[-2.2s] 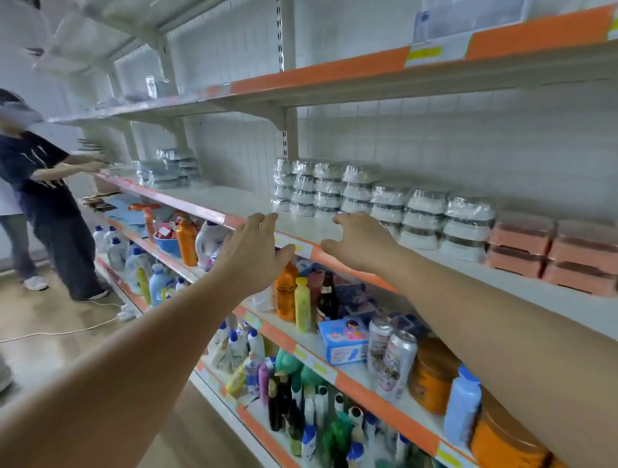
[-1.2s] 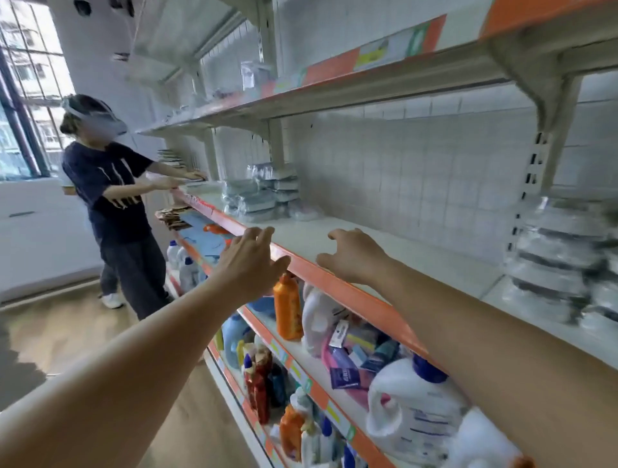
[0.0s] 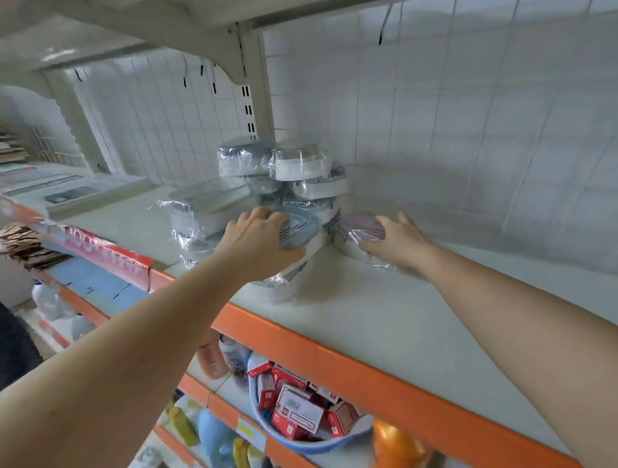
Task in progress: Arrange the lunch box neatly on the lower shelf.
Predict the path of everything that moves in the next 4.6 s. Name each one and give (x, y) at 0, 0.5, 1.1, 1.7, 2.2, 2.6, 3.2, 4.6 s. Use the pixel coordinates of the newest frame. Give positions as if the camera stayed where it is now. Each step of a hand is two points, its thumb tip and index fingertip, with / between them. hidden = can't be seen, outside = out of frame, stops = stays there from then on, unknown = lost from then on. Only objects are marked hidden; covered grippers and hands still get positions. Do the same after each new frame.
blue-lidded wrapped lunch box: (290, 236) (290, 237) outside hidden hidden hidden hidden hidden
mauve-lidded wrapped lunch box: (365, 237) (376, 257) outside hidden hidden hidden hidden hidden
left hand: (306, 243)/(288, 214) (306, 253)/(299, 213) outside unknown
right hand: (357, 242)/(373, 216) (365, 272)/(385, 236) unknown

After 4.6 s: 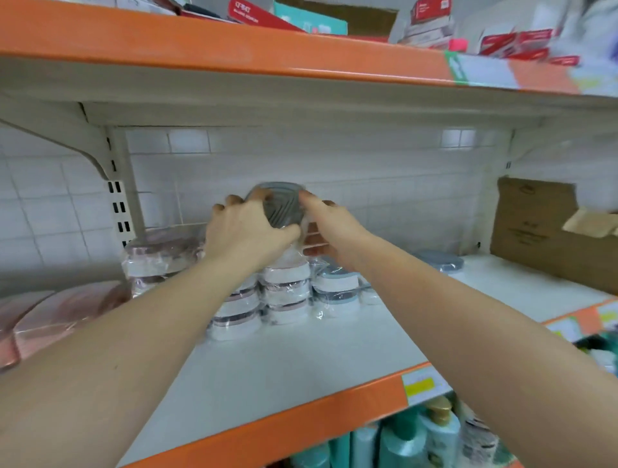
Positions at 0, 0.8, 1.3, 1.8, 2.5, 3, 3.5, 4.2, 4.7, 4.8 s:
blue-lidded wrapped lunch box: (280, 212) (446, 255) (407, 259) (420, 257) hidden hidden hidden hidden hidden hidden
left hand: (299, 222)/(270, 188) (402, 276)/(393, 248) (396, 278)/(390, 250) (406, 280)/(391, 249) outside unknown
right hand: (296, 194)/(297, 212) (451, 238)/(461, 228) (420, 245)/(413, 244) (421, 243)/(417, 238) (35, 401)/(65, 347) unknown

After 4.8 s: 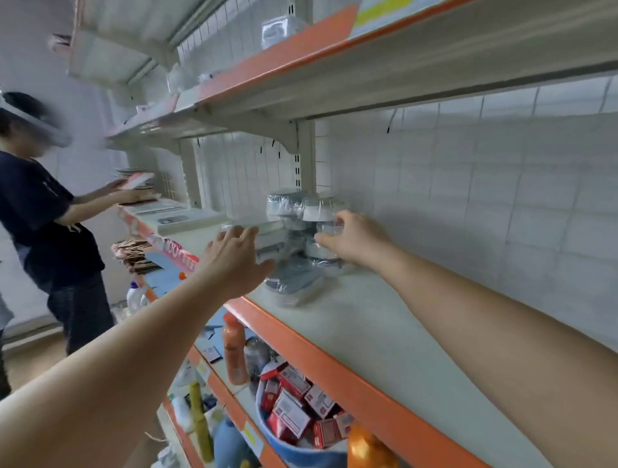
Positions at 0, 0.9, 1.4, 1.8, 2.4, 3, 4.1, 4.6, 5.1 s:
gray-green-lidded wrapped lunch box: (261, 236) (257, 234) (261, 233) (394, 272) hidden hidden hidden hidden hidden
gray-green-lidded wrapped lunch box: (322, 208) (319, 212) (326, 208) (506, 271) hidden hidden hidden hidden hidden
left hand: (277, 256)/(257, 219) (266, 234)/(270, 214) (272, 232)/(278, 208) (416, 278)/(402, 233) unknown
right hand: (317, 236)/(334, 226) (304, 199)/(326, 198) (317, 200)/(339, 194) (486, 262)/(518, 245) unknown

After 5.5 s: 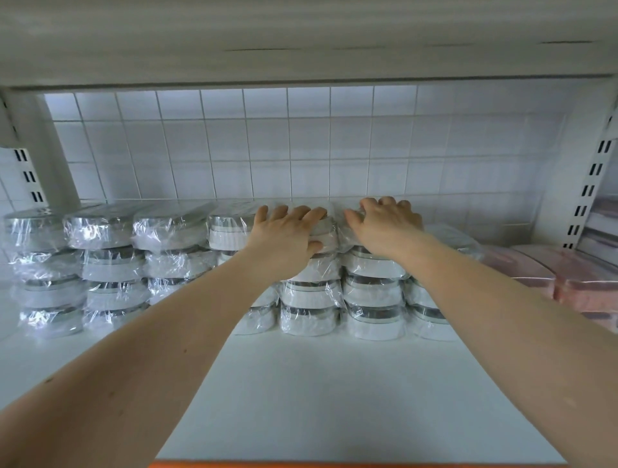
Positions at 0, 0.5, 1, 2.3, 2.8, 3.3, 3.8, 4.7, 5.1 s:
left hand: (322, 236)/(324, 202) (276, 208)/(275, 165) (81, 256)/(64, 215) outside outside outside outside outside outside
right hand: (347, 206)/(364, 209) (344, 181)/(349, 167) (149, 246)/(164, 222) outside outside outside outside outside outside

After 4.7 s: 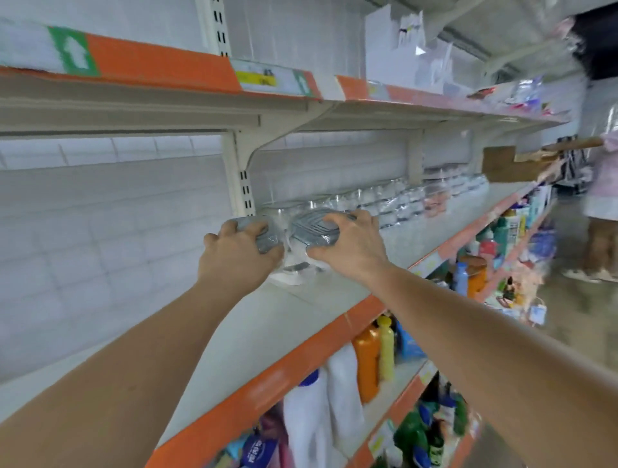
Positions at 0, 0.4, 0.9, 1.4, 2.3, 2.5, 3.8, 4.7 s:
blue-lidded wrapped lunch box: (255, 236) (398, 206) (460, 181) (506, 173) (500, 158) (493, 156) (478, 169) (510, 162)
blue-lidded wrapped lunch box: (317, 234) (440, 212) (491, 189) (532, 176) (510, 161) (499, 158) (484, 167) (520, 160)
left hand: (288, 241)/(270, 220) (416, 211)/(398, 193) (473, 183)/(460, 172) (517, 175)/(501, 168) (506, 160)/(496, 154) (496, 159)/(486, 155) (473, 182)/(466, 175) (504, 168)/(495, 156)
right hand: (308, 247)/(323, 214) (437, 222)/(448, 196) (489, 194)/(499, 175) (532, 178)/(537, 164) (511, 161)/(512, 153) (499, 161)/(498, 153) (474, 172)/(468, 169) (503, 173)/(488, 167)

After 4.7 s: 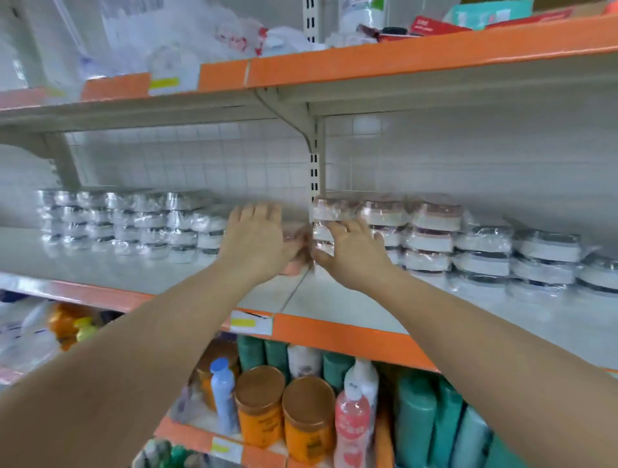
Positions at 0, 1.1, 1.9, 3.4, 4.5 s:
left hand: (300, 236)/(278, 197) outside outside outside outside
right hand: (312, 248)/(327, 223) outside outside outside outside

